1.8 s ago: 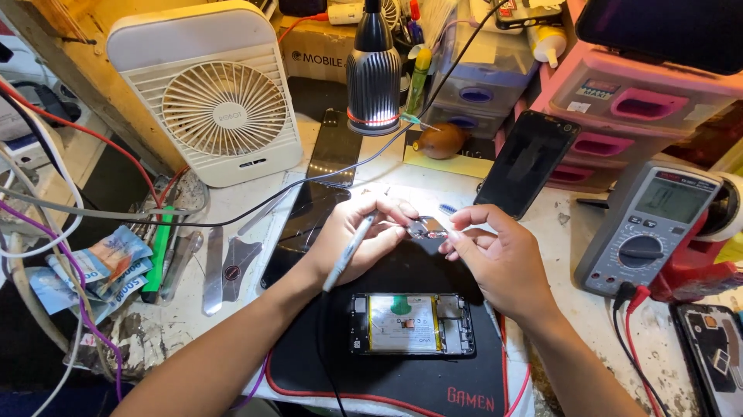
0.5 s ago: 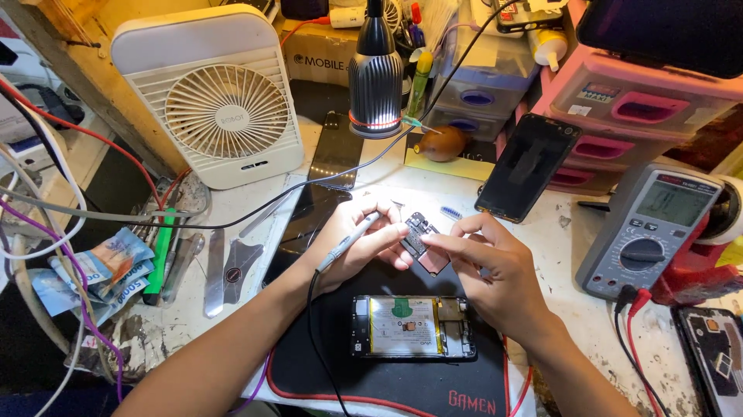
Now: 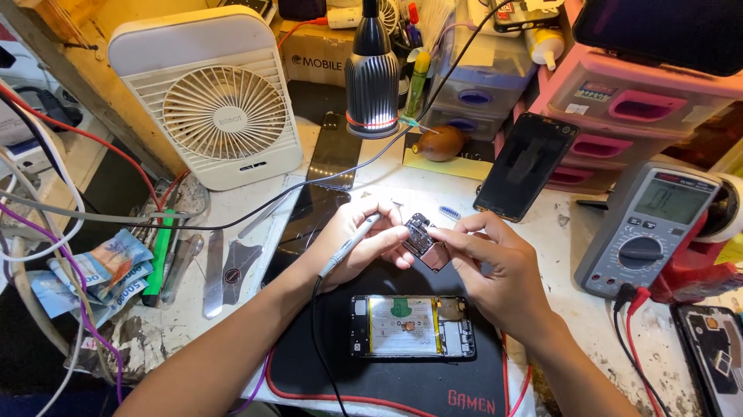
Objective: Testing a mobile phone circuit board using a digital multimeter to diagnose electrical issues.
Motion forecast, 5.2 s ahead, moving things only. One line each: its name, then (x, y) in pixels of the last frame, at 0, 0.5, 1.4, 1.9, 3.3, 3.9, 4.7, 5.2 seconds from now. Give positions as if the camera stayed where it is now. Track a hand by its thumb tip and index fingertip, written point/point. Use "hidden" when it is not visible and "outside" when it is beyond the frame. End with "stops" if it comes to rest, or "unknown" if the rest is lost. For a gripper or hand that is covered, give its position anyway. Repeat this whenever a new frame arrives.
small phone circuit board: (426, 242) (428, 252) (429, 258) (429, 257) (422, 252) (422, 254) (394, 209) (395, 214)
gray multimeter probe with black lead: (347, 246) (355, 261) (360, 276) (362, 275) (353, 261) (351, 265) (341, 237) (339, 229)
left hand: (404, 233)/(406, 229) (413, 246)/(415, 241) (419, 261)/(422, 258) (415, 254)/(422, 253) (413, 247)/(412, 248) (411, 246)/(411, 249) (385, 211)/(371, 224) (388, 215)/(380, 225)
right hand: (452, 248)/(433, 231) (441, 252)/(437, 224) (438, 257)/(442, 221) (437, 260)/(447, 220) (421, 266)/(443, 282) (416, 268)/(438, 283) (405, 325)/(399, 314) (411, 319)/(416, 318)

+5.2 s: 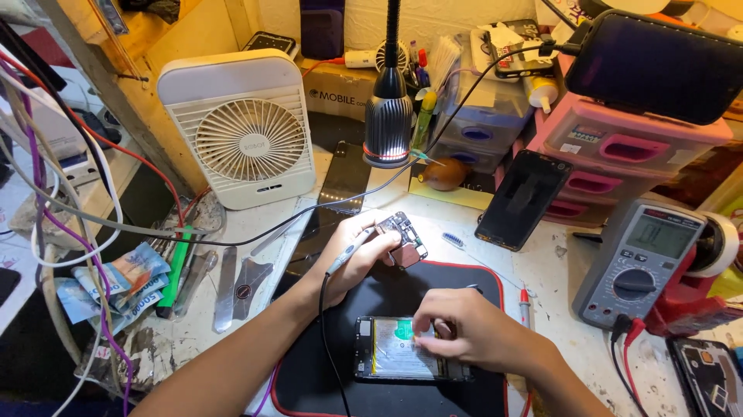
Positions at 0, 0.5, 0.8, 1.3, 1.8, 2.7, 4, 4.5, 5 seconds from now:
small phone circuit board: (403, 239) (416, 263) (417, 265) (417, 259) stops
gray multimeter probe with black lead: (349, 250) (356, 265) (356, 268) (354, 266) (353, 266) (363, 277) (368, 288) (368, 288) (365, 282)
tiny phone camera module: (416, 341) (435, 288) (439, 285) (438, 279) (438, 277) (433, 271) stops
left hand: (396, 239)/(389, 249) (414, 260)/(414, 266) (416, 270)/(420, 264) (416, 264)/(415, 261) (415, 262)/(412, 260) (416, 263)/(402, 262) (415, 266)/(416, 264) stops
right hand: (415, 340)/(420, 340) (438, 295)/(435, 283) (442, 289)/(440, 278) (441, 289)/(441, 279) (443, 279)/(440, 276) (435, 278)/(436, 277) (438, 282)/(429, 271) stops

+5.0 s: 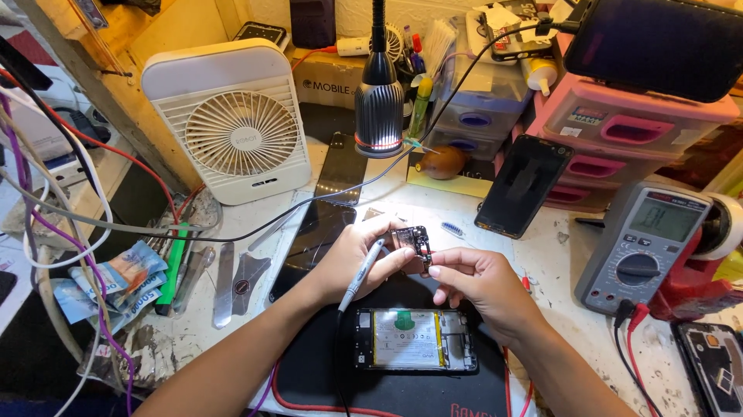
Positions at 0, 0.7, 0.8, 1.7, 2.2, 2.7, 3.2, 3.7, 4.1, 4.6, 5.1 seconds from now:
small phone circuit board: (412, 246) (415, 247) (412, 246) (410, 244) (411, 243) (441, 225) (440, 224) (430, 234) (427, 237) (421, 236) (411, 251)
gray multimeter probe with black lead: (361, 275) (366, 282) (364, 282) (363, 272) (362, 273) (362, 284) (352, 329) (336, 324) (243, 337) hidden hidden
left hand: (413, 254)/(412, 251) (413, 255)/(414, 249) (412, 253)/(412, 248) (412, 248)/(414, 237) (411, 247)/(417, 233) (408, 270)/(419, 247) (396, 344)/(433, 354) (323, 404)/(454, 350) (316, 385)/(419, 380) (393, 214)/(393, 259) (417, 258)/(415, 263)
right hand: (431, 273)/(424, 263) (425, 270)/(422, 263) (424, 267)/(420, 261) (428, 263)/(419, 256) (435, 258)/(425, 258) (465, 236)/(456, 236) (463, 233)/(457, 245) (453, 240)/(445, 252) (450, 244)/(443, 256) (449, 245)/(437, 243) (440, 262)/(433, 249)

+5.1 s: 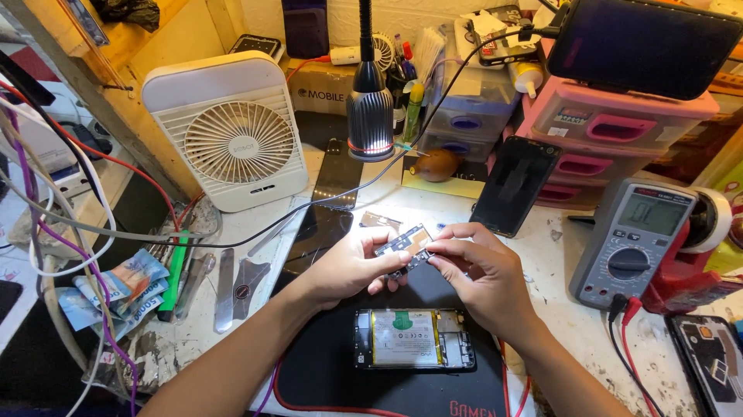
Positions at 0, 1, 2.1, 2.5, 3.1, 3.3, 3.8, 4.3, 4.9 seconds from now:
left hand: (412, 256)/(411, 262) (414, 263)/(410, 266) (414, 257)/(413, 256) (417, 258)/(406, 265) (416, 266)/(417, 264) (415, 266)/(417, 264) (414, 258)/(418, 247) (417, 258)/(414, 257) (410, 252)/(405, 252)
right hand: (435, 260)/(427, 246) (427, 254)/(419, 261) (424, 262)/(419, 264) (423, 266)/(418, 268) (424, 271)/(425, 278) (424, 271)/(426, 278) (427, 266)/(422, 264) (420, 268)/(420, 266) (426, 267)/(421, 267)

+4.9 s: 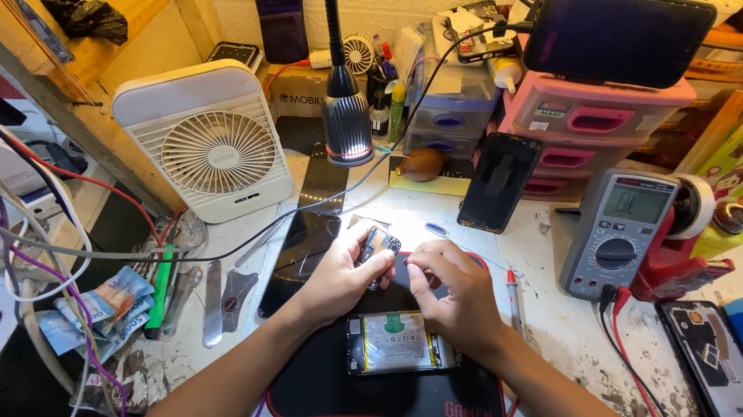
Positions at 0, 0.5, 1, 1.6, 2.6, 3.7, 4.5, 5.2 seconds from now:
small phone circuit board: (378, 250) (386, 258) (390, 265) (388, 267) (391, 269) (391, 271) (396, 270) (398, 268)
left hand: (395, 254)/(391, 254) (402, 265)/(401, 259) (405, 270)/(407, 267) (402, 268)/(405, 264) (406, 275)/(411, 271) (408, 274)/(409, 271) (408, 276)/(402, 273) (408, 270)/(402, 266)

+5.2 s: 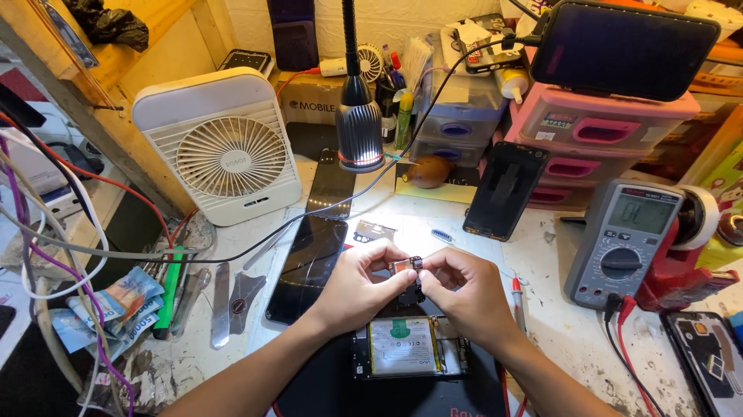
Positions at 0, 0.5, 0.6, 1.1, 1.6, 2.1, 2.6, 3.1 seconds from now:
left hand: (416, 275)/(410, 270) (410, 276)/(411, 270) (410, 276)/(412, 271) (412, 271)/(412, 268) (416, 273)/(415, 264) (414, 272)/(415, 262) (406, 262)/(406, 254) (352, 226)/(383, 235)

